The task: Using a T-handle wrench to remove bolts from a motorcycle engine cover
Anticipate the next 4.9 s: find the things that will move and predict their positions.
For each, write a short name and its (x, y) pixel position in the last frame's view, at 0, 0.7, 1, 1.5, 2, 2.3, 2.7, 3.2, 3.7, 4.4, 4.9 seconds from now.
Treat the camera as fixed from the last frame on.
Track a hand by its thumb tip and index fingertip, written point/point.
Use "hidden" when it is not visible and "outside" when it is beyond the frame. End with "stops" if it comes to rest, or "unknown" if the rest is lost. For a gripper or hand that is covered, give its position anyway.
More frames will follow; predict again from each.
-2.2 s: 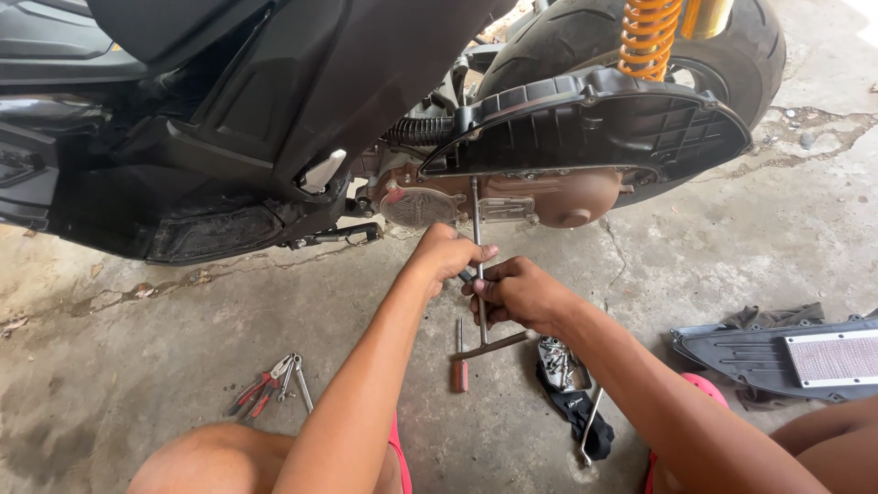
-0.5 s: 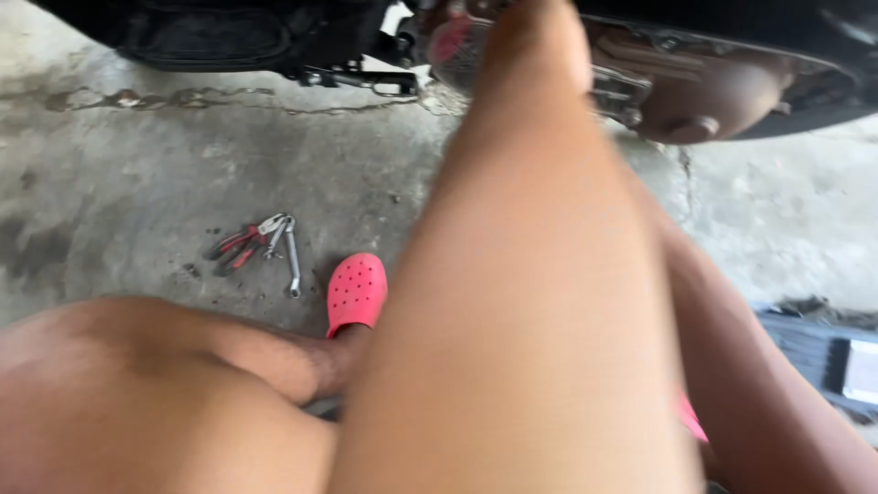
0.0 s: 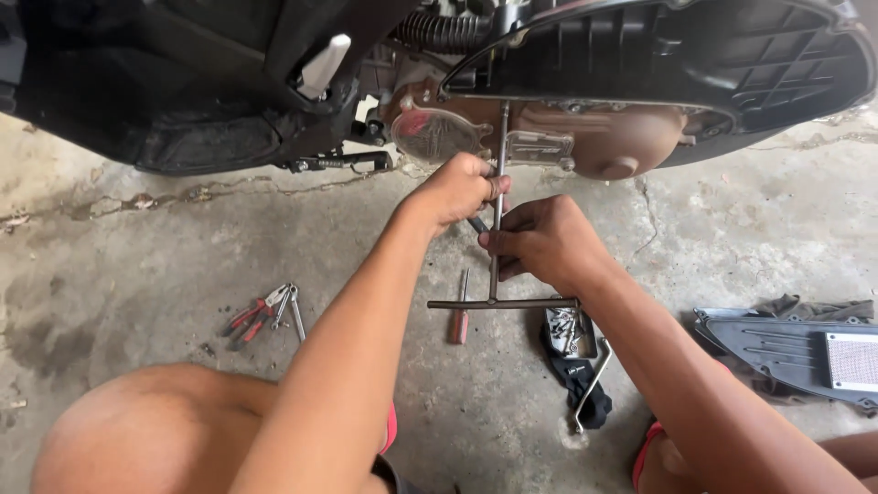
metal T-handle wrench: (498, 220) (518, 223) (515, 211) (503, 220) (493, 214) (490, 216) (501, 214) (511, 217) (505, 219) (499, 218) (497, 219)
left hand: (516, 177)/(503, 195) (523, 194)/(522, 202) (519, 179)/(527, 185) (511, 193)/(510, 202) (504, 177)/(512, 189) (504, 176)/(511, 198) (511, 173)/(508, 194) (519, 180)/(516, 186) (515, 189)/(505, 196) (515, 192)/(512, 201) (516, 199)/(502, 210)
right hand: (483, 238)/(500, 236) (499, 248)/(516, 263) (494, 221)/(499, 231) (487, 253)/(508, 270) (482, 225)/(489, 243) (495, 289)/(501, 313) (569, 308)/(554, 328) (510, 316)/(497, 315) (492, 250)/(508, 266) (483, 252)/(501, 273) (476, 241)/(504, 270)

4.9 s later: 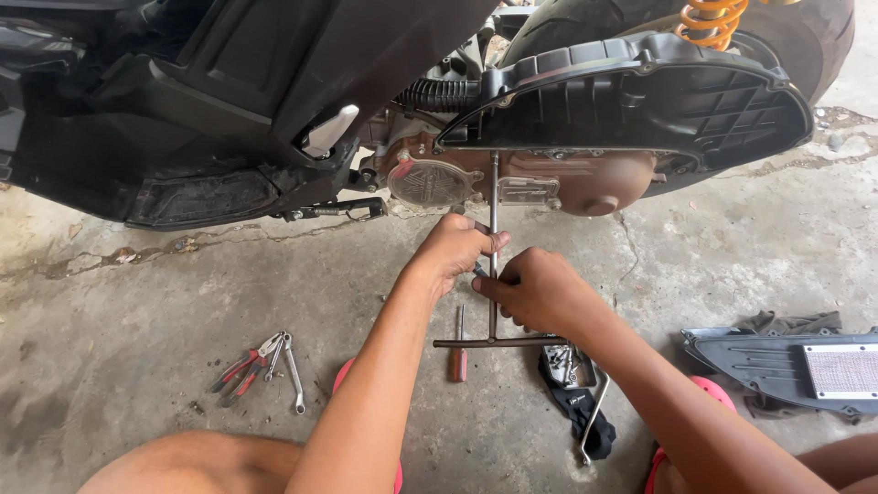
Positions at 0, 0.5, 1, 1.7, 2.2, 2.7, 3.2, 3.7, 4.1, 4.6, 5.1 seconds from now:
left hand: (509, 237)/(496, 248) (511, 238)/(493, 241) (500, 218)/(502, 229) (505, 224)/(510, 227) (514, 219)/(506, 226) (498, 207)/(504, 217) (499, 204)/(499, 222) (495, 209)/(500, 229) (494, 207)/(490, 229) (498, 212)/(491, 237) (496, 213)/(496, 222)
right hand: (477, 281)/(505, 307) (487, 285)/(499, 311) (479, 281)/(506, 307) (478, 279)/(505, 305) (489, 269)/(494, 294) (482, 260)/(485, 292) (479, 325)/(532, 346) (506, 317)/(558, 356) (537, 329)/(553, 353) (511, 335)/(479, 337) (484, 272)/(486, 293)

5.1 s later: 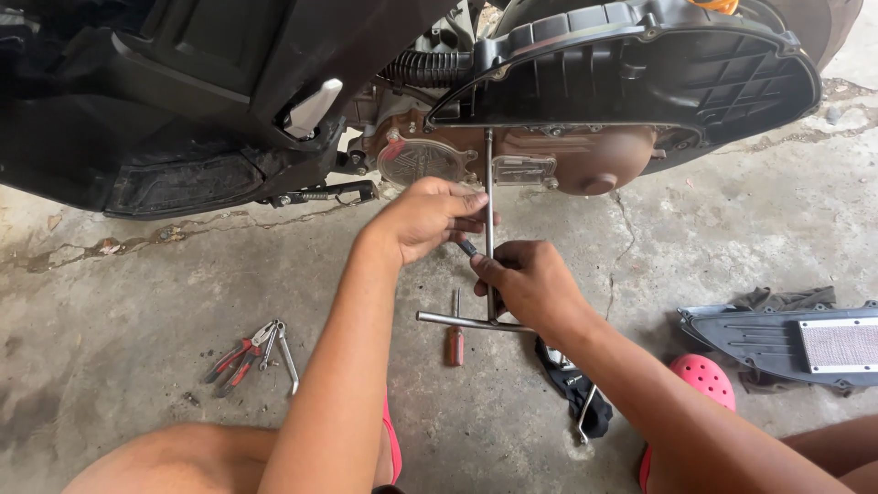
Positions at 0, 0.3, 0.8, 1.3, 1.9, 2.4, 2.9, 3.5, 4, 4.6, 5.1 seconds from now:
metal T-handle wrench: (490, 236) (498, 234) (500, 235) (499, 237) (499, 236) (504, 225) (494, 230) (493, 234) (491, 235) (478, 243) (419, 235)
left hand: (490, 197)/(491, 207) (505, 203)/(501, 214) (509, 202)/(495, 215) (513, 205)/(499, 217) (504, 203)/(494, 217) (490, 197)/(497, 196) (491, 189)/(501, 192) (491, 197)/(500, 198) (494, 189)/(496, 197) (485, 212)/(487, 220) (413, 190)/(416, 175)
right hand: (478, 260)/(481, 281) (495, 250)/(483, 257) (503, 232)/(479, 244) (504, 236)/(492, 245) (501, 325)/(508, 324) (508, 287)/(510, 258) (484, 291)/(464, 301) (471, 319)/(501, 323) (466, 306)/(479, 322) (453, 342)/(471, 331) (430, 346)/(429, 299)

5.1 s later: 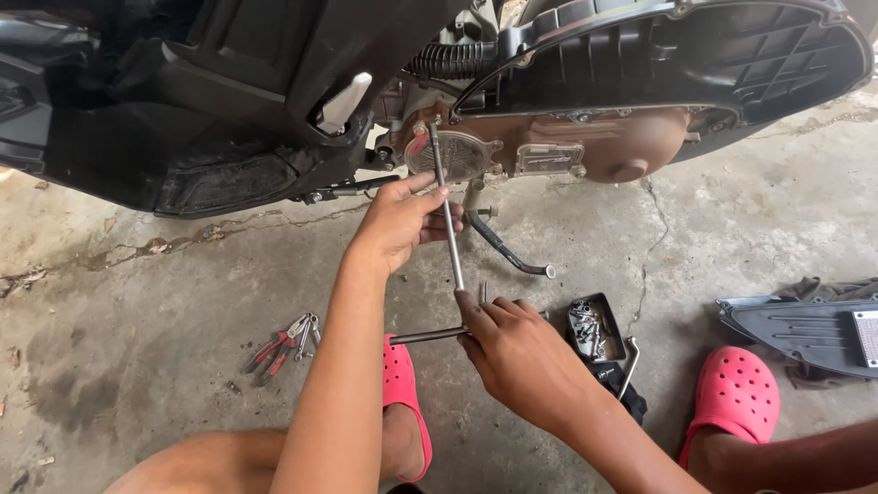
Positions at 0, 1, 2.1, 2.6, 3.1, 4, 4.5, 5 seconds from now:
left hand: (443, 191)/(446, 177) (439, 199)/(446, 173) (376, 172)/(381, 169) (451, 203)/(463, 204) (450, 220)/(453, 226) (483, 269)/(468, 308) (461, 302)/(466, 283) (452, 313)/(449, 286)
right hand: (464, 341)/(462, 295) (443, 335)/(443, 299) (441, 316)/(438, 301) (479, 265)/(466, 272) (476, 300)/(468, 260) (473, 303)/(471, 316) (480, 293)/(466, 316) (456, 289)/(430, 310)

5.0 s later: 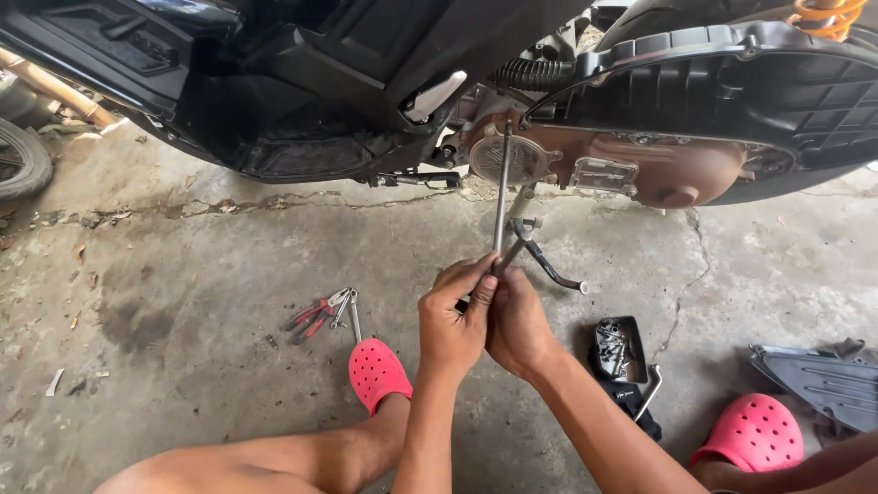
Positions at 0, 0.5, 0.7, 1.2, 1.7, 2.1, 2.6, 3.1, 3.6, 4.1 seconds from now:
metal T-handle wrench: (501, 210) (505, 212) (511, 210) (490, 215) (490, 205) (500, 218) (502, 211) (488, 229) (500, 211) (506, 218)
left hand: (496, 278)/(498, 253) (501, 269)/(494, 303) (511, 273)/(482, 301) (460, 288)/(443, 273) (511, 277)/(531, 265) (486, 289)/(500, 251) (500, 258)/(487, 257) (432, 298)/(436, 301) (518, 266)/(499, 274) (495, 315)/(507, 292)
right hand: (501, 260)/(474, 275) (513, 244)/(503, 261) (555, 252)/(533, 286) (510, 322)/(507, 322) (484, 309)/(480, 303) (528, 217)/(518, 232) (545, 299)/(558, 305) (528, 315)/(540, 326) (495, 321)/(493, 327) (495, 316)/(494, 325)

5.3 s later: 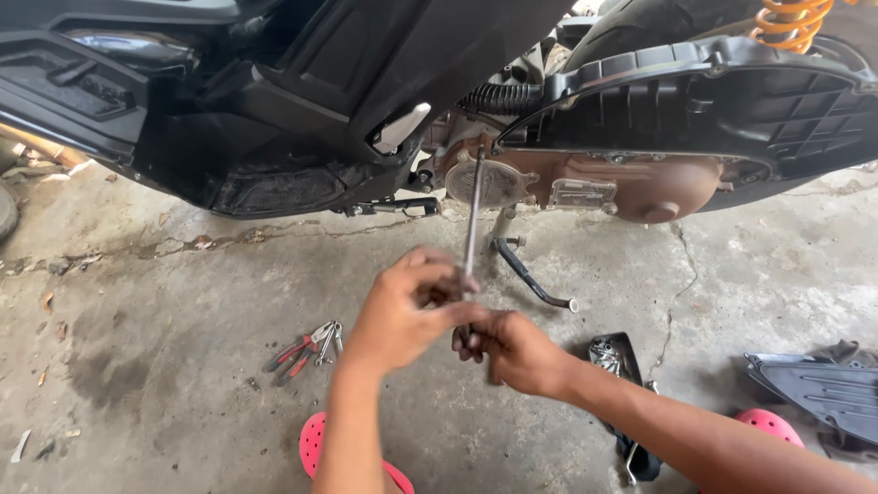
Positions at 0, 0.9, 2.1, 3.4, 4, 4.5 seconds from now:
metal T-handle wrench: (471, 244) (450, 249) (455, 248) (484, 249) (466, 257) (450, 252)
left hand: (489, 315)/(468, 295) (436, 336)/(431, 289) (451, 324)/(462, 301) (544, 310)/(542, 311) (440, 346)/(437, 358) (386, 322)/(390, 317)
right hand: (474, 346)/(458, 350) (490, 324)/(517, 337) (478, 359)/(485, 364) (472, 344)/(464, 360) (442, 328)/(451, 314) (493, 341)/(488, 338)

